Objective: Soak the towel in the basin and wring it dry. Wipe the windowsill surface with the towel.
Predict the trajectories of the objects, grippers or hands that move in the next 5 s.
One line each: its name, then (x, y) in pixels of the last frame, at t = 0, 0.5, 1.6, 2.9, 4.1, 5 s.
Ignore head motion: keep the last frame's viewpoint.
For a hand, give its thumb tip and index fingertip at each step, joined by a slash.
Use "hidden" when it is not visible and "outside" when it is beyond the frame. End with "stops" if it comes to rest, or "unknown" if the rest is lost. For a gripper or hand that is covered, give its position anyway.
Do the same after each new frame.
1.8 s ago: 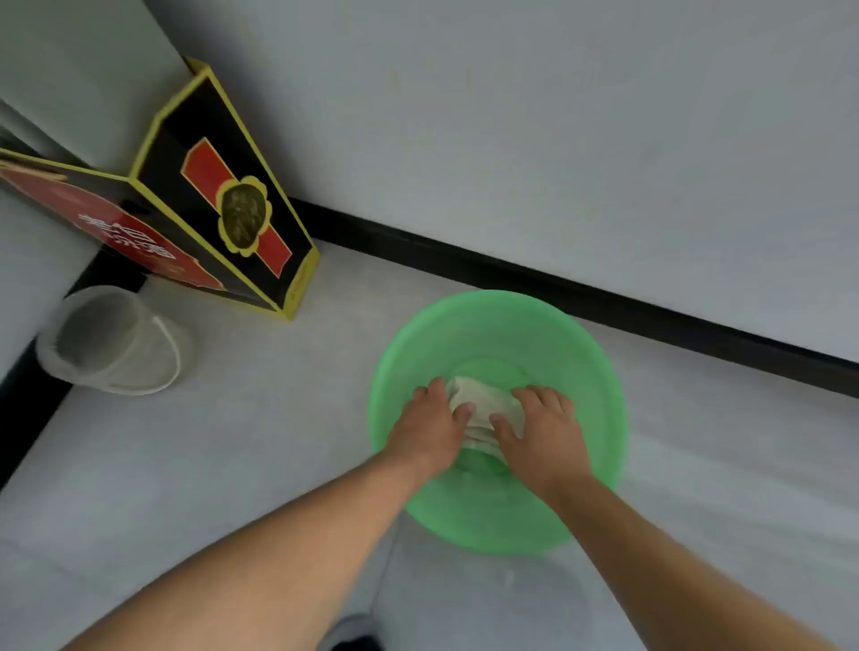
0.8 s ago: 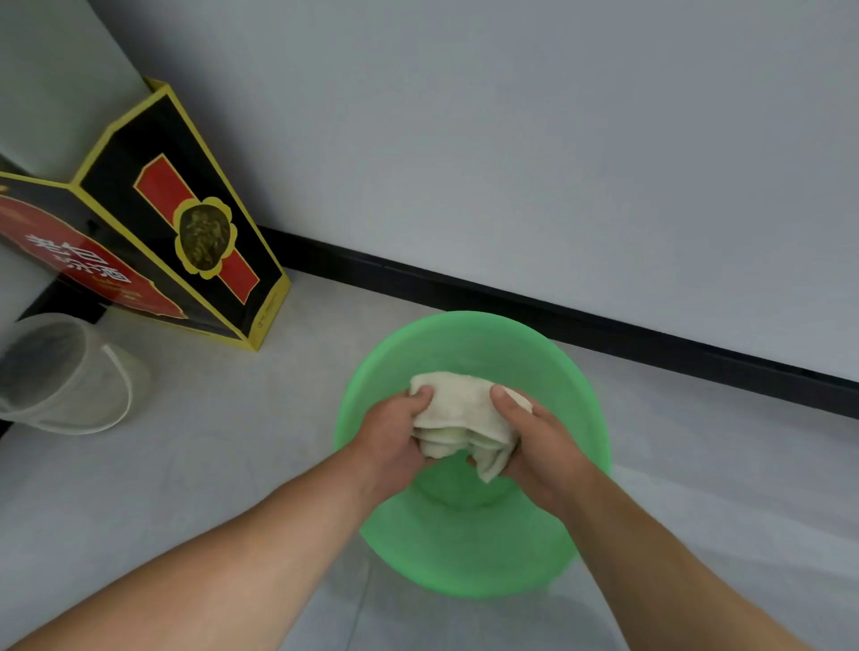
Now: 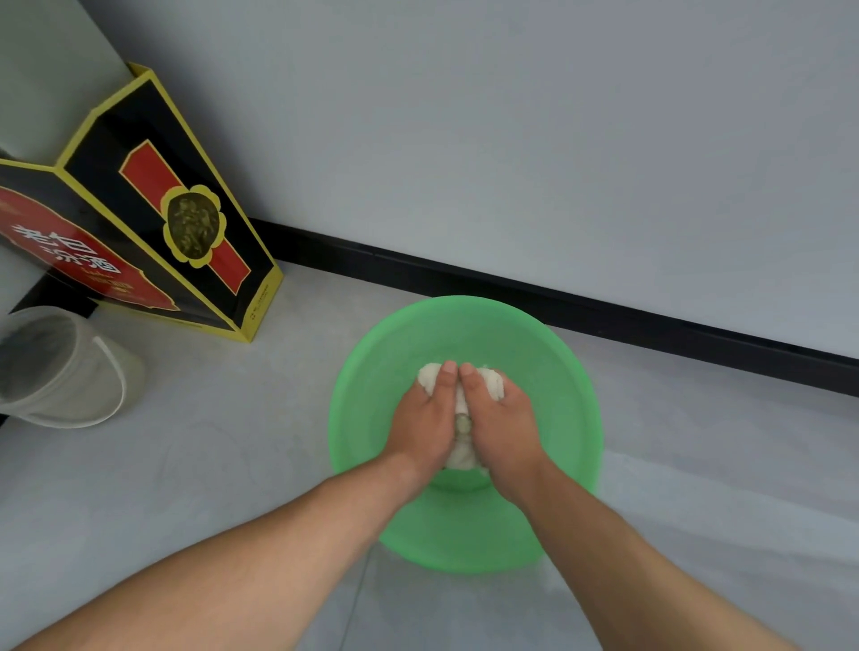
off-white towel: (462, 412) (457, 417) (460, 383) (453, 404) hidden hidden
left hand: (448, 360)/(472, 388) (448, 364)/(465, 393) (448, 353)/(467, 390) (440, 361)/(447, 397) unknown
right hand: (463, 368)/(454, 385) (463, 374)/(450, 387) (464, 365)/(456, 397) (468, 371)/(468, 399) unknown

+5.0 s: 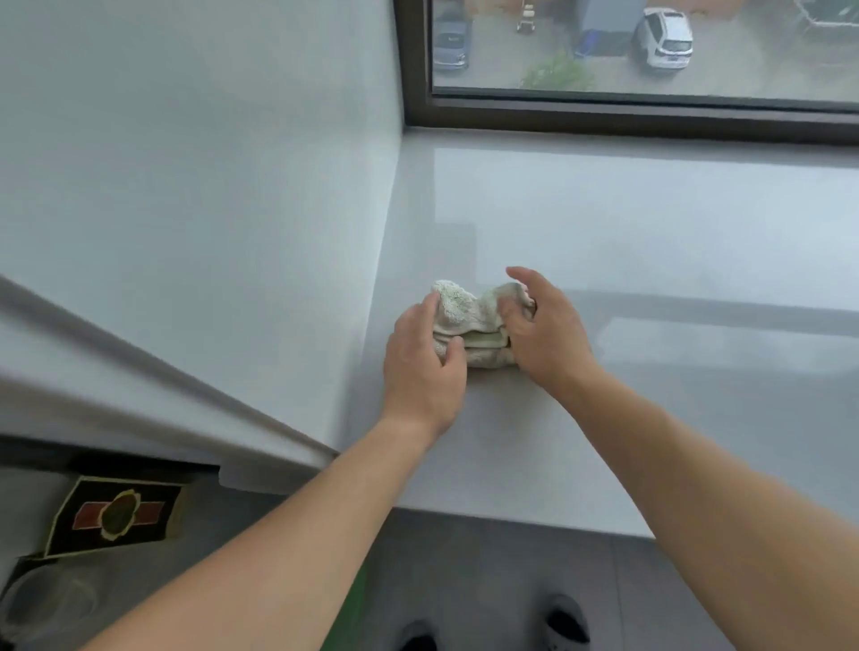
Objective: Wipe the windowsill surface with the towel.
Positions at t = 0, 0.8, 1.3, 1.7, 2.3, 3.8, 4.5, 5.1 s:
off-white towel: (478, 323) (446, 233) (431, 146) (443, 183) (413, 258) (488, 418) (493, 185) (545, 149)
left hand: (455, 336)/(440, 291) (439, 300)/(408, 285) (450, 314)/(412, 288) (449, 312)/(411, 285) (441, 399)/(401, 376) (547, 467)/(469, 503) (483, 324)/(431, 306) (484, 327)/(429, 311)
right hand: (506, 295)/(505, 267) (457, 254)/(429, 225) (432, 159)/(415, 143) (447, 199)/(425, 178) (413, 286)/(386, 259) (522, 425)/(477, 442) (490, 208)/(469, 183) (541, 167)/(529, 141)

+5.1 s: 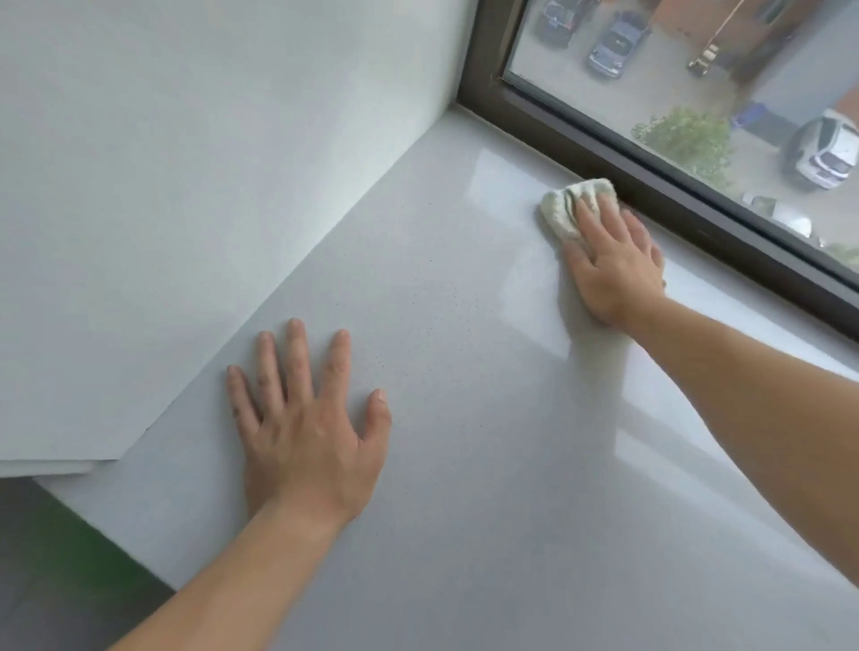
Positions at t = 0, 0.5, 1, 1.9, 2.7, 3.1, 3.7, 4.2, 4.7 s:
off-white towel: (585, 217) (560, 261) (427, 379) (347, 545) (410, 541) (613, 342) (601, 245) (604, 292) (669, 325)
left hand: (374, 395)/(332, 338) (373, 392)/(333, 331) (324, 437)/(306, 370) (209, 519)/(231, 432) (354, 428)/(353, 378) (465, 359)/(461, 305) (475, 367)/(465, 305) stops
right hand: (567, 237)/(575, 197) (536, 273)/(548, 237) (404, 422)/(404, 362) (340, 614)/(315, 543) (381, 617)/(384, 531) (587, 353)/(604, 314) (581, 257)/(586, 223) (591, 312)/(592, 271) (644, 337)/(657, 304)

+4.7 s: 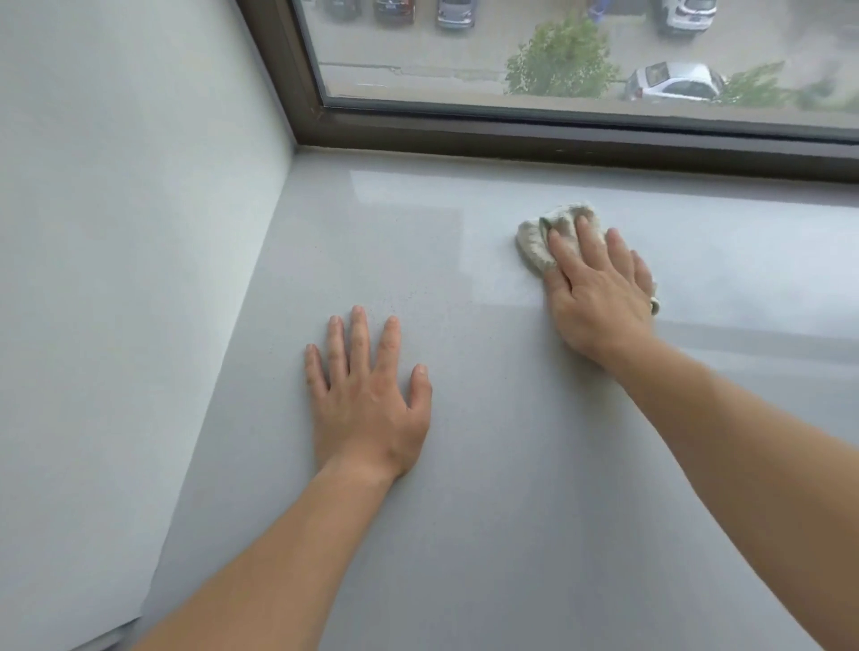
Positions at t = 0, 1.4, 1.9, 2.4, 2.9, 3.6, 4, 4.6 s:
off-white towel: (568, 246) (600, 587) (665, 632) (646, 522) (637, 394) (606, 254) (566, 196) (670, 238)
left hand: (416, 369)/(386, 315) (491, 557)/(489, 494) (534, 575)/(518, 499) (536, 463)/(508, 406) (549, 386)/(515, 348) (553, 381)/(512, 336) (591, 334)/(552, 287) (588, 344)/(547, 299)
right hand: (551, 267)/(551, 232) (571, 642)/(575, 561) outside/(626, 607) (631, 581)/(620, 509) (627, 434)/(604, 380) (591, 274)/(585, 233) (555, 219)/(545, 187) (667, 260)/(651, 225)

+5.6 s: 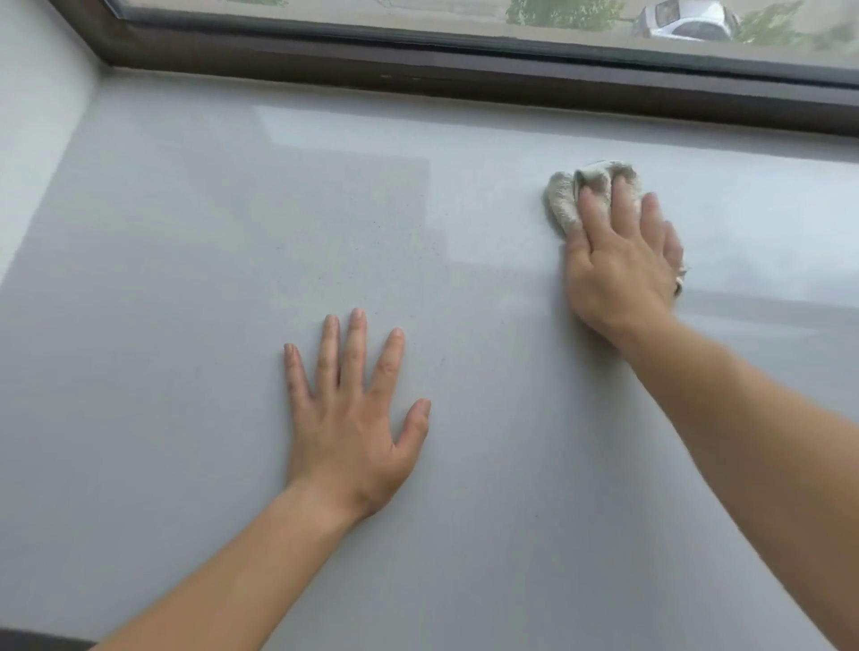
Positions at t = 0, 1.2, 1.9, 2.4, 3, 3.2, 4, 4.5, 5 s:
off-white towel: (600, 209) (560, 438) (529, 622) (650, 522) (677, 316) (619, 340) (589, 194) (694, 146) (741, 165)
left hand: (418, 404)/(391, 336) (415, 434)/(414, 371) (431, 505)/(416, 427) (521, 455)/(503, 383) (529, 459)/(506, 385) (527, 458)/(504, 386) (572, 306)/(543, 248) stops
right hand: (577, 227)/(589, 186) (548, 485)/(534, 421) outside/(495, 610) (640, 575)/(623, 499) (646, 343)/(649, 290) (620, 381)/(593, 327) (578, 230)/(558, 190) (683, 166)/(671, 134) (709, 186)/(721, 151)

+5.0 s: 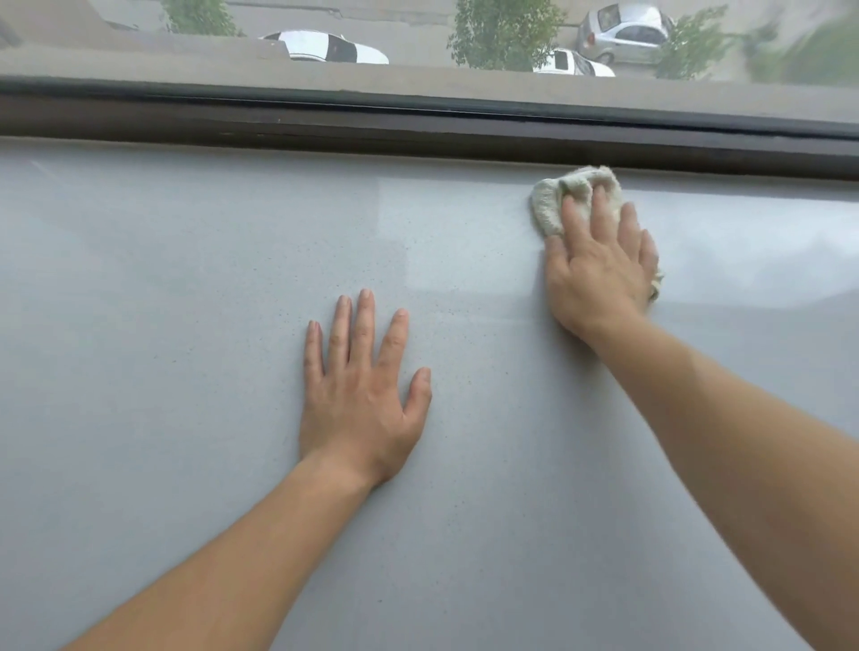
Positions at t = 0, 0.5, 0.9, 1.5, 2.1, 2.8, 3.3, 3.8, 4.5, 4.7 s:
off-white towel: (584, 212) (570, 271) (595, 313) (562, 443) (658, 473) outside (822, 593) (803, 426) (705, 339) (720, 282)
left hand: (419, 369)/(394, 309) (420, 369)/(394, 309) (458, 499)/(437, 441) (475, 514)/(442, 441) (475, 640)/(441, 545) (456, 642)/(435, 562) (591, 561)/(557, 484) (599, 566)/(563, 483) (606, 380)/(568, 314) (598, 368)/(560, 305)
right hand: (555, 235)/(569, 197) (544, 303)/(554, 252) (566, 345)/(574, 294) (558, 497)/(538, 435) (641, 505)/(637, 442) outside (813, 641)/(790, 557) (774, 452)/(775, 396) (700, 376)/(683, 325) (690, 305)/(694, 258)

